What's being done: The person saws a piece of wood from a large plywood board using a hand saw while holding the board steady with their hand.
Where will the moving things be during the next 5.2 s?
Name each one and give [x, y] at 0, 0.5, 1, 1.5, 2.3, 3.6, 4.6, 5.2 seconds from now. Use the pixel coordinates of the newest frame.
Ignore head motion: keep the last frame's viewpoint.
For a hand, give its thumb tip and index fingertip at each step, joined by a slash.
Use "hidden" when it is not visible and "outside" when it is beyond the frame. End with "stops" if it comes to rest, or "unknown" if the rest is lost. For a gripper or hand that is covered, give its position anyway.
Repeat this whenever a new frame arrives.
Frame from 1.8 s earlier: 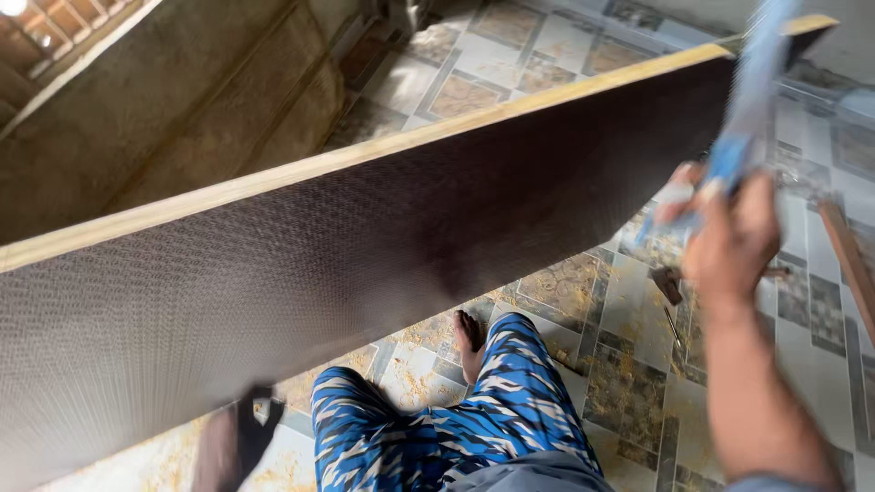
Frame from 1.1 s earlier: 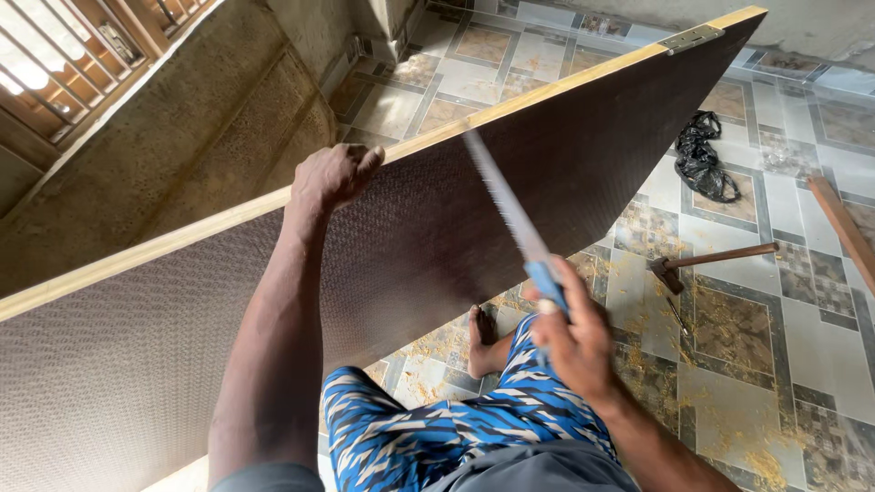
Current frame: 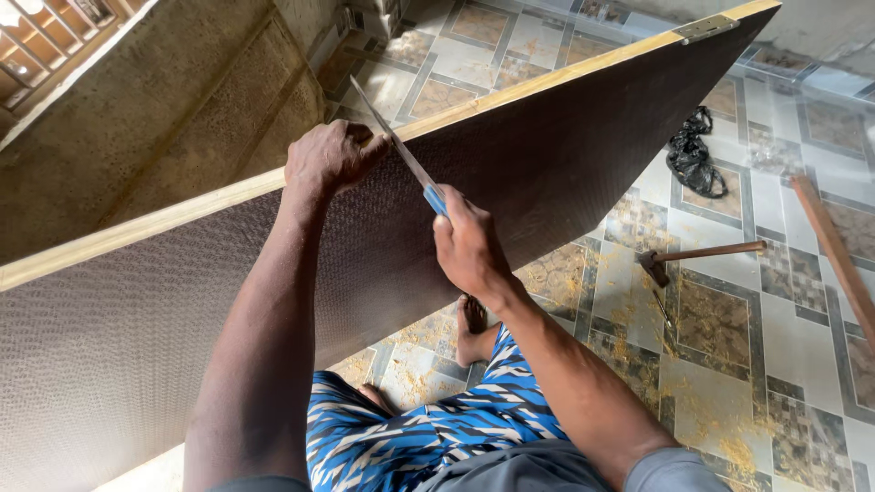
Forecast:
hand saw with blue handle: [409, 159] [401, 146] [394, 140] [389, 149] [385, 141] [402, 155] [409, 156] [493, 217]
left hand: [389, 135]/[367, 140] [392, 137]/[356, 145] [388, 141]/[349, 163] [372, 135]/[348, 154] [371, 134]/[342, 166] [371, 128]/[350, 152] stops
right hand: [436, 213]/[427, 188] [426, 207]/[423, 186] [411, 196]/[413, 192] [414, 213]/[416, 210] [408, 203]/[409, 195] [418, 202]/[423, 210] [430, 211]/[437, 219] [524, 284]/[519, 289]

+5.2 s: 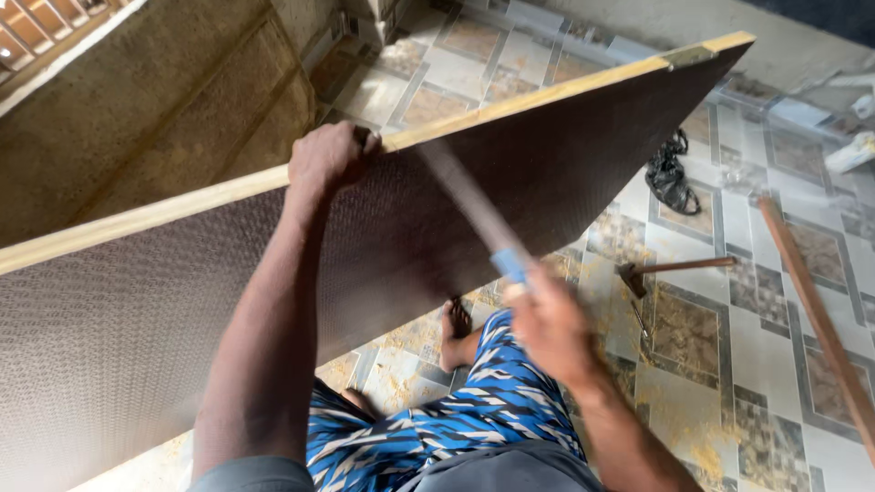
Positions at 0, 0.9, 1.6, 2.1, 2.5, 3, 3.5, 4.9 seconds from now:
hand saw with blue handle: [488, 224] [478, 197] [453, 207] [452, 225] [442, 216] [445, 234] [457, 240] [445, 213]
left hand: [377, 136]/[356, 160] [380, 158]/[367, 172] [399, 145]/[384, 146] [397, 140]/[379, 143] [397, 142]/[374, 146] [386, 147]/[368, 147] [390, 153]/[370, 164] [364, 142]/[354, 169]
right hand: [515, 288]/[511, 293] [498, 262]/[508, 226] [475, 272]/[479, 232] [476, 279]/[472, 240] [464, 271]/[460, 265] [455, 265]/[456, 253] [482, 289]/[473, 284] [470, 267]/[469, 269]

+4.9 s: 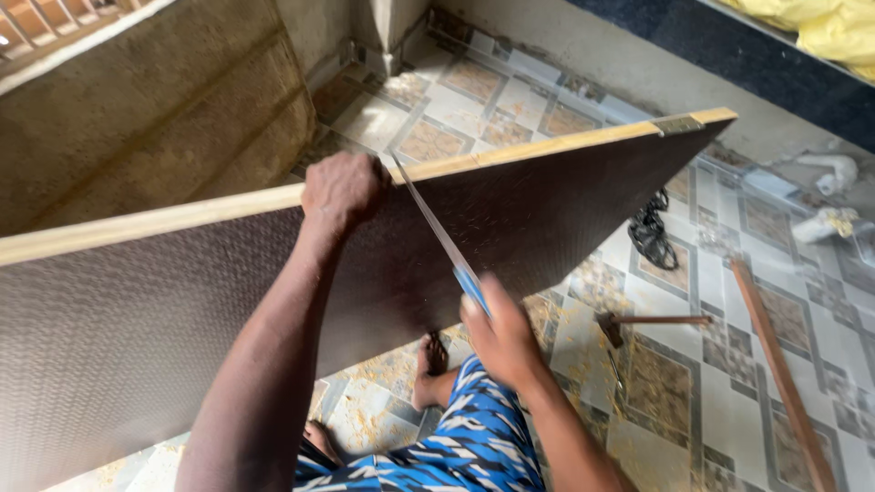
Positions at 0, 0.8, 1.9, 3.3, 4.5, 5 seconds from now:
left hand: [368, 163]/[354, 189] [376, 162]/[362, 184] [375, 161]/[365, 187] [393, 164]/[370, 186] [400, 166]/[361, 191] [392, 154]/[361, 177]
right hand: [468, 299]/[466, 301] [467, 300]/[466, 304] [465, 286]/[463, 283] [474, 293]/[479, 257] [465, 299]/[457, 297] [467, 287]/[461, 279]

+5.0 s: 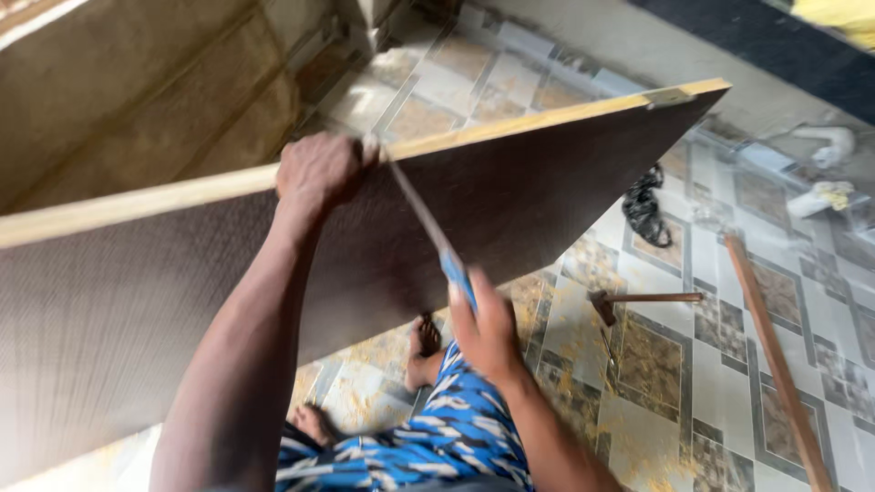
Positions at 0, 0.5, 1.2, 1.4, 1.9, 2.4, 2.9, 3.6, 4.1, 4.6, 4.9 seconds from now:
hand saw with blue handle: [435, 232] [411, 197] [431, 226] [401, 174] [395, 157] [430, 214] [427, 203] [430, 202] [412, 188] [436, 231] [425, 223]
left hand: [375, 142]/[343, 167] [357, 145]/[342, 178] [354, 140]/[339, 172] [362, 147]/[342, 181] [368, 146]/[347, 178] [364, 142]/[354, 168] [370, 148]/[355, 172] [362, 137]/[350, 166] [367, 146]/[351, 175] [366, 149]/[356, 169] [358, 142]/[346, 168]
right hand: [455, 288]/[449, 279] [425, 252]/[422, 261] [455, 293]/[452, 295] [413, 224]/[418, 239] [414, 220]/[421, 233] [450, 272]/[450, 281] [444, 258]/[446, 267] [444, 264]/[444, 267] [431, 257]/[435, 266] [456, 294]/[454, 297] [438, 278]/[440, 285]

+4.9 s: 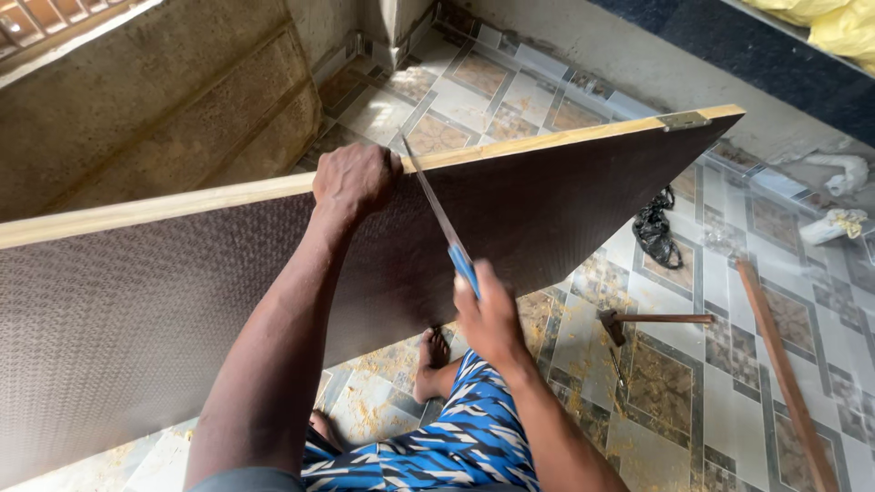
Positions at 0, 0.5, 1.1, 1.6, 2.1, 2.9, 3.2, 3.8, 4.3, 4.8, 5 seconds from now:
hand saw with blue handle: [446, 225] [486, 212] [432, 185] [426, 173] [422, 160] [449, 210] [450, 208] [447, 194] [430, 166] [431, 160] [466, 222]
left hand: [383, 152]/[371, 175] [411, 151]/[382, 181] [415, 159]/[380, 179] [412, 161]/[372, 180] [417, 158]/[385, 180] [394, 144]/[372, 178] [391, 141]/[373, 173] [396, 148]/[377, 180] [399, 156]/[382, 183] [403, 153]/[385, 184] [395, 150]/[383, 175]
right hand: [457, 277]/[458, 284] [489, 276]/[485, 269] [446, 239]/[445, 251] [436, 220]/[442, 231] [433, 204]/[436, 219] [467, 266]/[464, 275] [467, 264]/[466, 269] [468, 248]/[470, 261] [440, 209]/[444, 221] [442, 203]/[446, 216] [481, 268]/[479, 276]

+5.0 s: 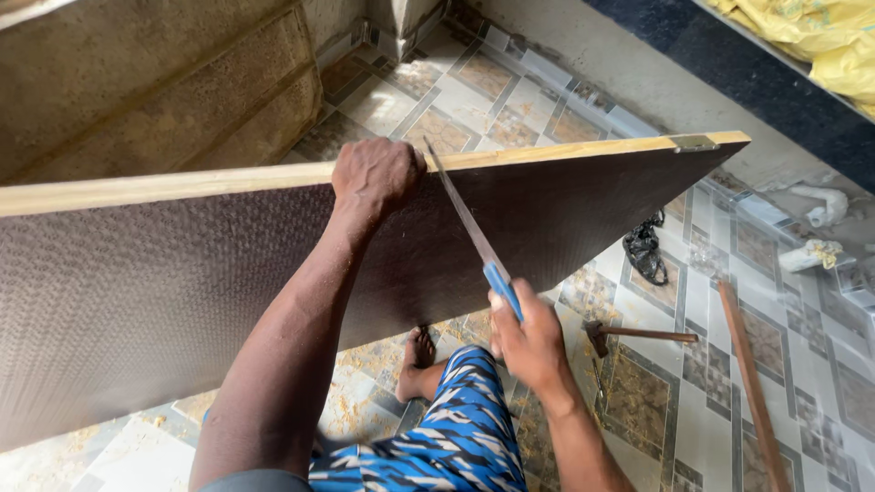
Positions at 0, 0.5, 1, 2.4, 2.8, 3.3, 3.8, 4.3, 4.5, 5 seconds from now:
hand saw with blue handle: [477, 238] [456, 202] [448, 183] [484, 242] [450, 182] [447, 162] [451, 176] [461, 203] [463, 205] [442, 159]
left hand: [405, 152]/[389, 178] [409, 158]/[396, 181] [414, 161]/[395, 187] [430, 157]/[385, 179] [434, 163]/[392, 181] [432, 158]/[386, 175] [432, 152]/[400, 171] [421, 144]/[386, 172] [413, 142]/[385, 172] [409, 147]/[383, 175]
right hand: [489, 288]/[486, 296] [463, 248]/[469, 261] [453, 228]/[456, 243] [498, 302]/[496, 281] [459, 237]/[455, 249] [457, 216]/[457, 234] [455, 229]/[457, 249] [471, 263]/[469, 275] [475, 257]/[474, 268] [450, 210]/[458, 228]

